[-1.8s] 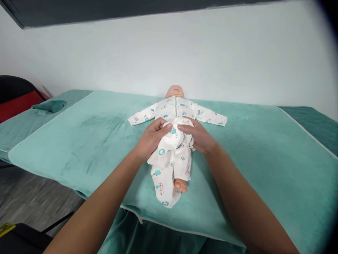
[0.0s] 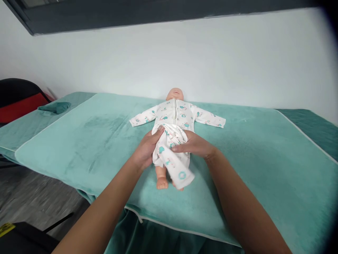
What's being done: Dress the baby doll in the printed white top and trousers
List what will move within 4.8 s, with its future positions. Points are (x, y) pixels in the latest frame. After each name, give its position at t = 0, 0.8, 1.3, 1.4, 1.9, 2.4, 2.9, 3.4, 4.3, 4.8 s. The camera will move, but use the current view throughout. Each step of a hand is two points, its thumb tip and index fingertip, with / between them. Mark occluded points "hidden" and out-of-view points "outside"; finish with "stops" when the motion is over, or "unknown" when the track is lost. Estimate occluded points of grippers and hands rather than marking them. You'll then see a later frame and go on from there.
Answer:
printed white baby trousers: (172, 152) (173, 175) (174, 186) (173, 187) (173, 191) (170, 185) (166, 180) (162, 173) (163, 164) (164, 161)
baby doll: (174, 130) (174, 130) (174, 130) (174, 130) (174, 130) (170, 140) (170, 139) (172, 136) stops
left hand: (166, 126)/(172, 126) (160, 171)/(163, 164) (153, 196)/(151, 190) (151, 195)/(151, 187) (155, 196)/(159, 199) (150, 182)/(155, 180) (145, 157)/(147, 167) (149, 134)/(148, 144) (147, 145)/(148, 149) (149, 142)/(149, 151)
right hand: (172, 147)/(164, 134) (171, 156)/(167, 154) (172, 169)/(171, 164) (172, 168)/(170, 165) (166, 170)/(167, 173) (161, 171)/(164, 169) (160, 166)/(165, 165) (162, 167)/(165, 161) (165, 157)/(170, 158) (165, 149)/(166, 151)

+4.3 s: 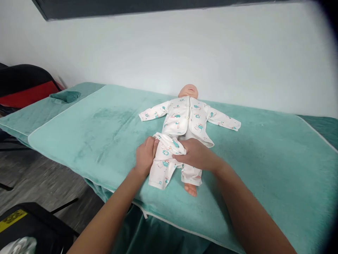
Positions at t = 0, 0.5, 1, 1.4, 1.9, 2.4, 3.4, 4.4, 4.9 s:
printed white baby trousers: (172, 162) (174, 159) (177, 157) (177, 157) (180, 157) (181, 161) (181, 161) (182, 159) (184, 155)
left hand: (157, 140)/(157, 145) (160, 138)/(159, 147) (161, 174)/(161, 185) (161, 165)/(160, 175) (154, 151)/(154, 150) (180, 137)/(184, 122) (149, 128)/(148, 121) (164, 151)/(161, 149) (162, 132)/(160, 132)
right hand: (176, 155)/(181, 157) (177, 147)/(177, 149) (177, 143)/(179, 146) (178, 144)/(181, 148) (183, 139)/(185, 140) (189, 133)/(193, 131) (231, 132)/(233, 134) (205, 146)/(208, 148) (207, 132)/(209, 136)

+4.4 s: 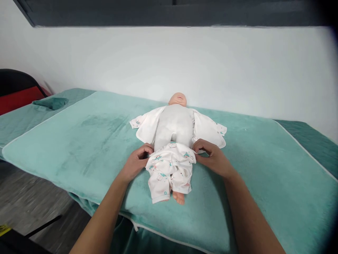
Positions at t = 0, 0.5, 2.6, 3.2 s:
left hand: (155, 160)/(152, 158) (152, 140)/(150, 141) (168, 159)/(168, 148) (157, 138)/(156, 140)
right hand: (193, 154)/(197, 156) (196, 140)/(197, 143) unknown

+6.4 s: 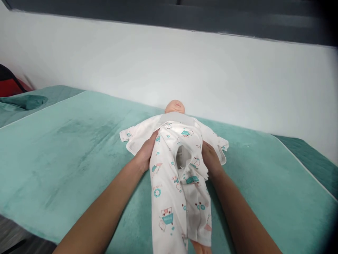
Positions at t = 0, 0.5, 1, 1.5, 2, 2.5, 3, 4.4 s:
left hand: (161, 128)/(169, 132) (158, 129)/(166, 134) (162, 129)/(173, 131) (161, 129)/(171, 130) (160, 132)/(165, 134) (157, 128)/(159, 129) (166, 129)/(167, 128) (167, 118)/(164, 123)
right hand: (196, 140)/(194, 148) (189, 149)/(186, 142) (187, 146)/(185, 141) (184, 144)/(184, 142) (188, 142)/(189, 143) (191, 140)/(192, 139) (192, 138)/(192, 136) (184, 121)/(185, 127)

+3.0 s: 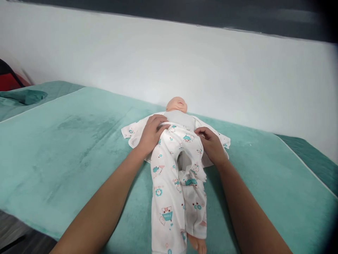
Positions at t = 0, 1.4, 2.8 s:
printed white baby trousers: (178, 182) (178, 172) (179, 167)
baby doll: (178, 150) (178, 142) (178, 146)
left hand: (169, 126)/(170, 125) (170, 115)/(167, 120) (161, 131)/(165, 121)
right hand: (195, 135)/(195, 134) (187, 118)/(188, 125) (197, 135)/(195, 130)

